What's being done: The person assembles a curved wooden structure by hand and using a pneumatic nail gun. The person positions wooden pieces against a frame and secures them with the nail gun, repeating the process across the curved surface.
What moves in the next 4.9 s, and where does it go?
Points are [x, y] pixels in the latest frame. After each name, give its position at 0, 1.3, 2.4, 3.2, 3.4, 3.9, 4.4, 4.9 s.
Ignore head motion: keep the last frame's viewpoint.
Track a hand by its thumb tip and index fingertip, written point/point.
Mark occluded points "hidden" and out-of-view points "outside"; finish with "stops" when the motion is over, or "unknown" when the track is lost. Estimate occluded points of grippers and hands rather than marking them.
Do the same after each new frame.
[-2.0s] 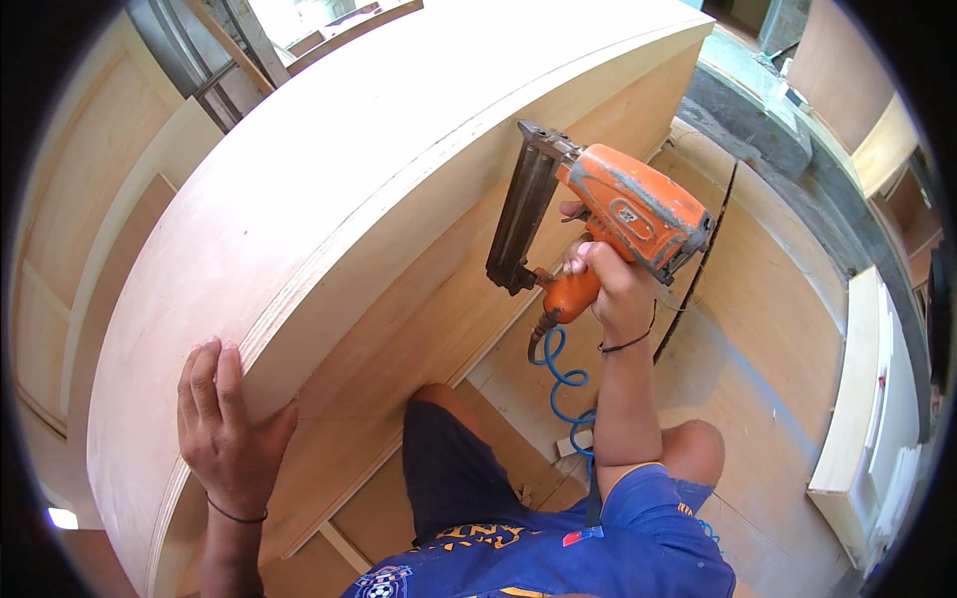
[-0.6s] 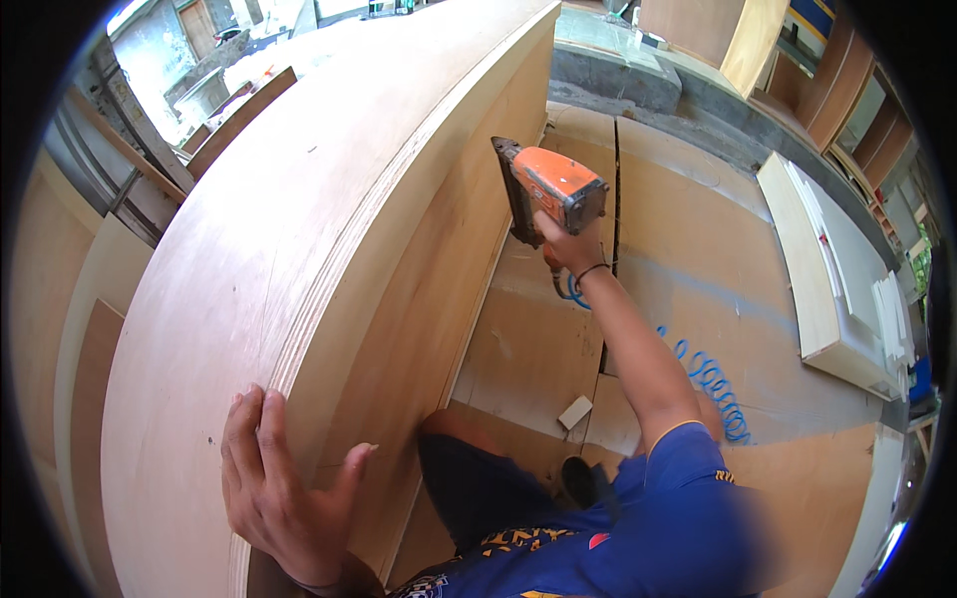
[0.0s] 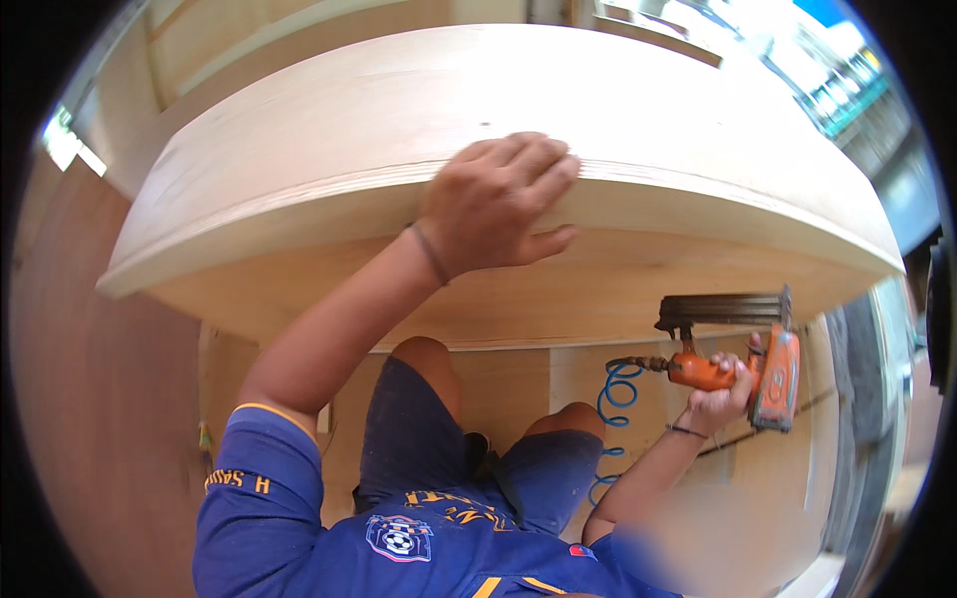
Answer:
orange pneumatic nail gun: [755, 363] [776, 388] [637, 343] [608, 335] [611, 338] [572, 338] [564, 325] [561, 328]
left hand: [571, 223]/[572, 164] [371, 236]/[341, 191] [431, 239]/[424, 185] [444, 239]/[442, 186] [446, 239]/[445, 188] [423, 240]/[419, 191] stops
right hand: [740, 361]/[755, 336] [736, 386]/[744, 365] [590, 359]/[616, 313] [560, 343]/[565, 332] [555, 349]/[567, 324] [532, 342]/[541, 327] [529, 336]/[535, 322] [528, 334]/[542, 311]

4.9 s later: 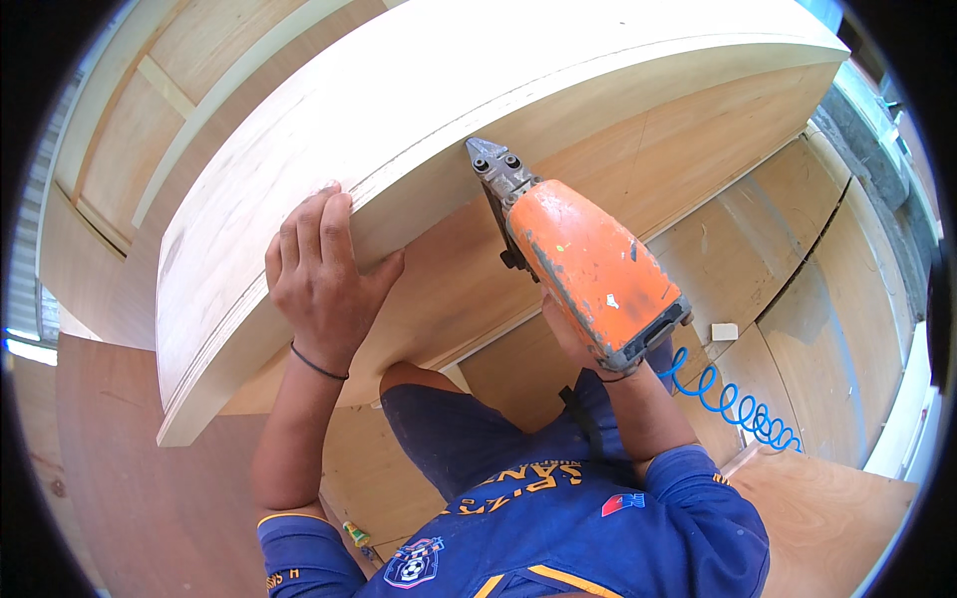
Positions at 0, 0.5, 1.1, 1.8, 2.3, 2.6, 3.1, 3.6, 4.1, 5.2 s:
orange pneumatic nail gun: [577, 259] [578, 262] [583, 263] [571, 263] [575, 268] [574, 271] [573, 266] [580, 257] [563, 263] [696, 189]
left hand: [380, 249]/[348, 190] [381, 250]/[349, 193] [385, 252]/[352, 193] [382, 254]/[349, 195] [383, 253]/[348, 196] [383, 256]/[350, 197] [381, 252]/[348, 198] [376, 253]/[344, 200] [368, 253]/[339, 201] [375, 240]/[328, 210]
right hand: [546, 284]/[547, 251] [535, 291]/[549, 235] [551, 283]/[561, 233] [533, 291]/[547, 238] [538, 296]/[554, 235] [538, 288]/[563, 220] [536, 291]/[557, 228] [537, 288]/[564, 223] [535, 277]/[561, 210] [650, 227]/[656, 207]

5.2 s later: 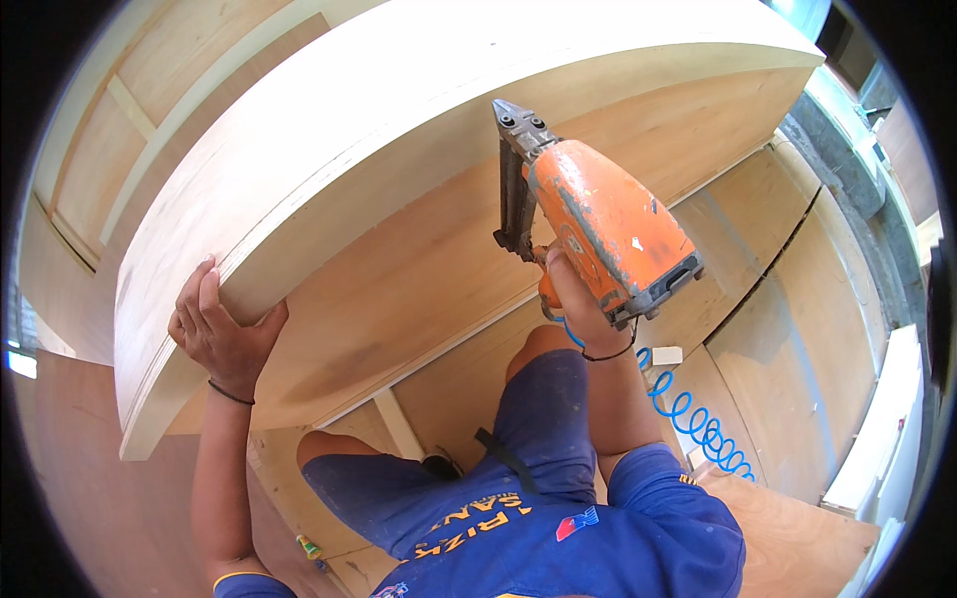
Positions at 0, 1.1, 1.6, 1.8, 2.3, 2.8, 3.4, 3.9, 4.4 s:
orange pneumatic nail gun: [594, 217] [583, 220] [590, 210] [594, 212] [597, 196] [603, 192] [607, 186] [444, 270] [216, 435]
left hand: [269, 286]/[218, 266] [265, 293]/[214, 271] [266, 291]/[216, 270] [264, 292]/[216, 271] [276, 291]/[222, 265] [302, 284]/[246, 250] [163, 433]/[109, 418] [140, 413]/[116, 374] [127, 411]/[108, 375]
right hand: [539, 262]/[545, 240] [546, 248]/[543, 243] [548, 244]/[547, 227] [552, 245]/[553, 229] [563, 240]/[562, 217] [590, 229]/[578, 197] [587, 224]/[585, 227] [425, 303]/[435, 306] [231, 446]/[230, 429]

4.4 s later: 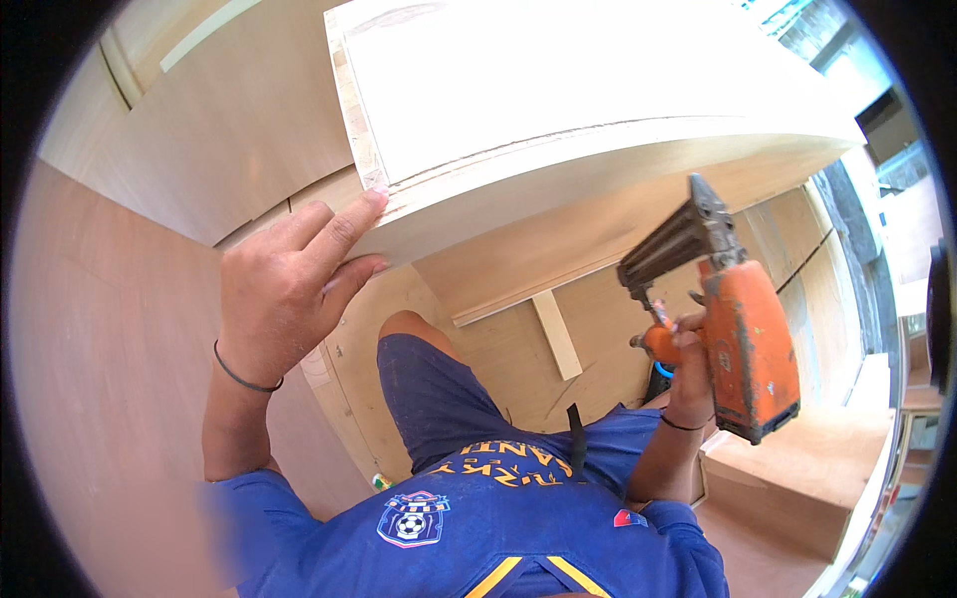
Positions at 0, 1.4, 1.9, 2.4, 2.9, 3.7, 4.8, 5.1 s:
orange pneumatic nail gun: [728, 317] [645, 358] [641, 365] [637, 368] [620, 368] [621, 376] [631, 326] [585, 378]
left hand: [362, 260]/[371, 181] [448, 285]/[493, 202] [449, 282]/[508, 201] [450, 283]/[503, 201] unknown
right hand: [679, 327]/[688, 313] [609, 349]/[658, 304] [615, 349]/[652, 302] [618, 347]/[643, 296] [613, 351]/[626, 298] [605, 356]/[636, 305] [634, 328]/[639, 291] [613, 341]/[581, 313]

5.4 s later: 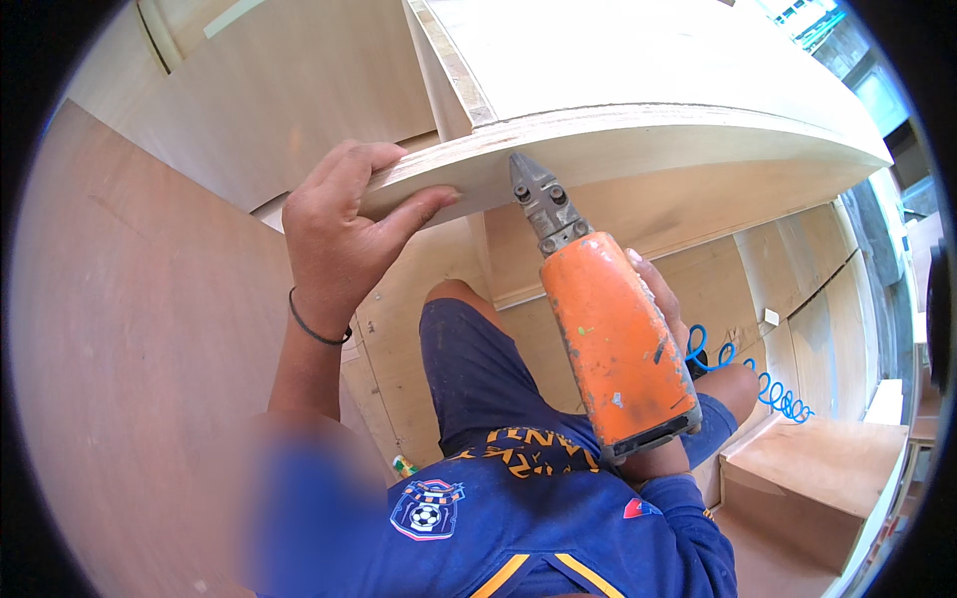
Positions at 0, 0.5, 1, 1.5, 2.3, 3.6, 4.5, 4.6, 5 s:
orange pneumatic nail gun: [606, 317] [617, 315] [617, 332] [616, 327] [616, 327] [594, 345] stops
left hand: [438, 189]/[403, 162] [437, 194]/[400, 169] [440, 204]/[393, 173] [442, 201]/[391, 173] [438, 205]/[386, 180] [320, 171]/[332, 186] stops
right hand: [637, 292]/[607, 257] [653, 277]/[619, 248] [646, 282]/[617, 273] [637, 279]/[613, 269] [641, 277]/[610, 270] [597, 338]/[615, 271] [609, 335]/[598, 274] [612, 335]/[593, 275] [623, 327]/[589, 276]

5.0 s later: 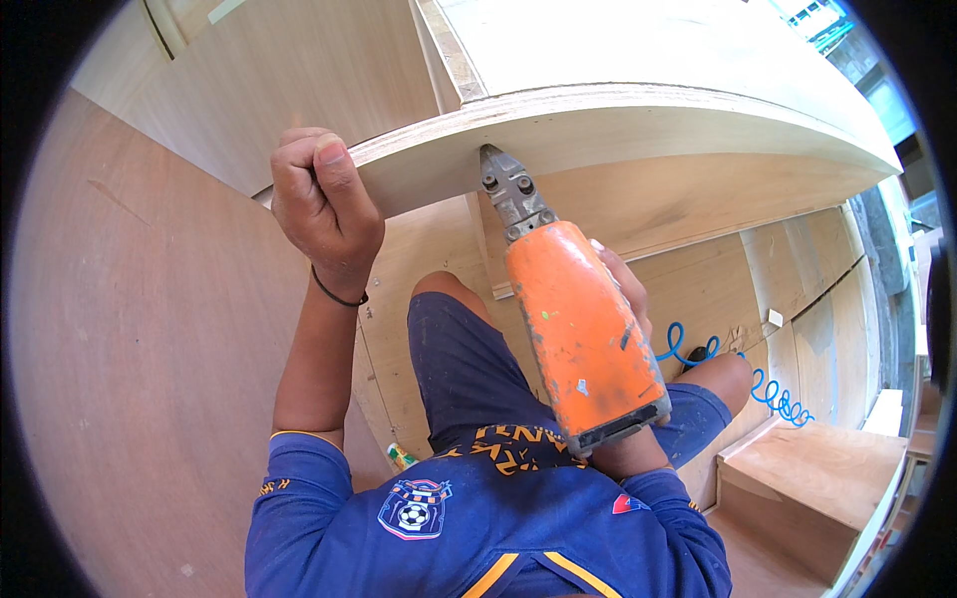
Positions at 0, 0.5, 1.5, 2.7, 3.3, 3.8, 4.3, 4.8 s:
orange pneumatic nail gun: [576, 311] [582, 295] [566, 304] [693, 282] [758, 204] [735, 212] [726, 213] [722, 215]
left hand: [322, 144]/[337, 154] [330, 138]/[344, 145] [315, 146]/[334, 151] [437, 181]/[454, 169] [517, 239]/[513, 200] [625, 137]/[671, 73] [620, 131]/[673, 73] [618, 128]/[675, 72]
right hand: [604, 296]/[572, 247] [582, 316]/[564, 277] [566, 301]/[561, 269] [659, 286]/[663, 278] [728, 222]/[734, 214] [700, 234]/[709, 216] [694, 229]/[706, 214] [689, 234]/[703, 212]

